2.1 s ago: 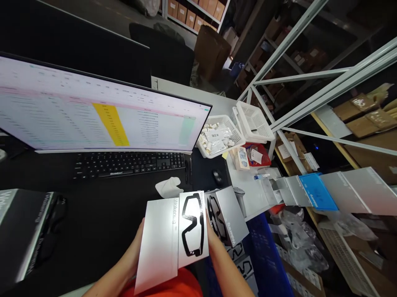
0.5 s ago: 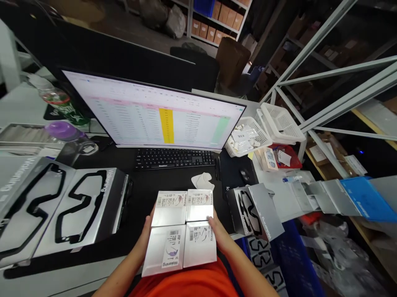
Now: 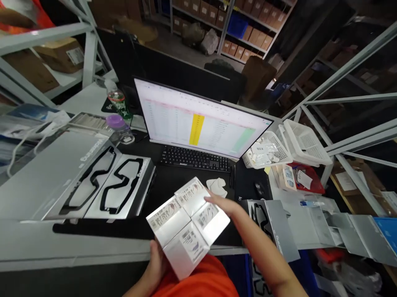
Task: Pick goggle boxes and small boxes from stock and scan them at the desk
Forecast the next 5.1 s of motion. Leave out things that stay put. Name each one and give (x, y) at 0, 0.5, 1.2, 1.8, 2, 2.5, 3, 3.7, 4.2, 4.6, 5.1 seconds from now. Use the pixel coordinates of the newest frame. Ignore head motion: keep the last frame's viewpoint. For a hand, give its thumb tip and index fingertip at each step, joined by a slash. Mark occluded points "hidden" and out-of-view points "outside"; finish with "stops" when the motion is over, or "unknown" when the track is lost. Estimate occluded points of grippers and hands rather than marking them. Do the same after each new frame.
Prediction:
pair of silver goggle boxes: (176, 235) (180, 206) (180, 207) (177, 202) stops
pair of silver goggle boxes: (202, 209) (206, 225) (206, 227) (202, 225) stops
left hand: (151, 239)/(172, 226) (145, 256)/(169, 226) unknown
right hand: (205, 200)/(194, 191) (201, 196)/(191, 188) (201, 195)/(191, 185) (210, 186)/(205, 174) (244, 200)/(239, 184) (285, 197)/(284, 193) (257, 194)/(258, 184) (253, 193)/(258, 182) (251, 192)/(254, 184) stops

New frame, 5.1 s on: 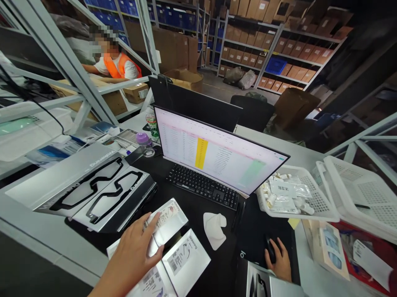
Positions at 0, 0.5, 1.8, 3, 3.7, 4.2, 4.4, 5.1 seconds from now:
right hand: (266, 250)/(269, 241) (269, 248)/(271, 240) (270, 250)/(274, 241) (238, 234)/(238, 224) (221, 209)/(222, 200) (216, 204)/(218, 197) stops

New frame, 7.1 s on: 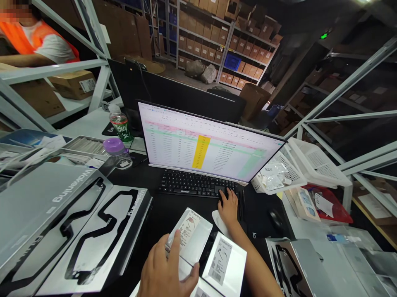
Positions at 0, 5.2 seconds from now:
right hand: (222, 201)/(220, 191) (197, 203)/(195, 206)

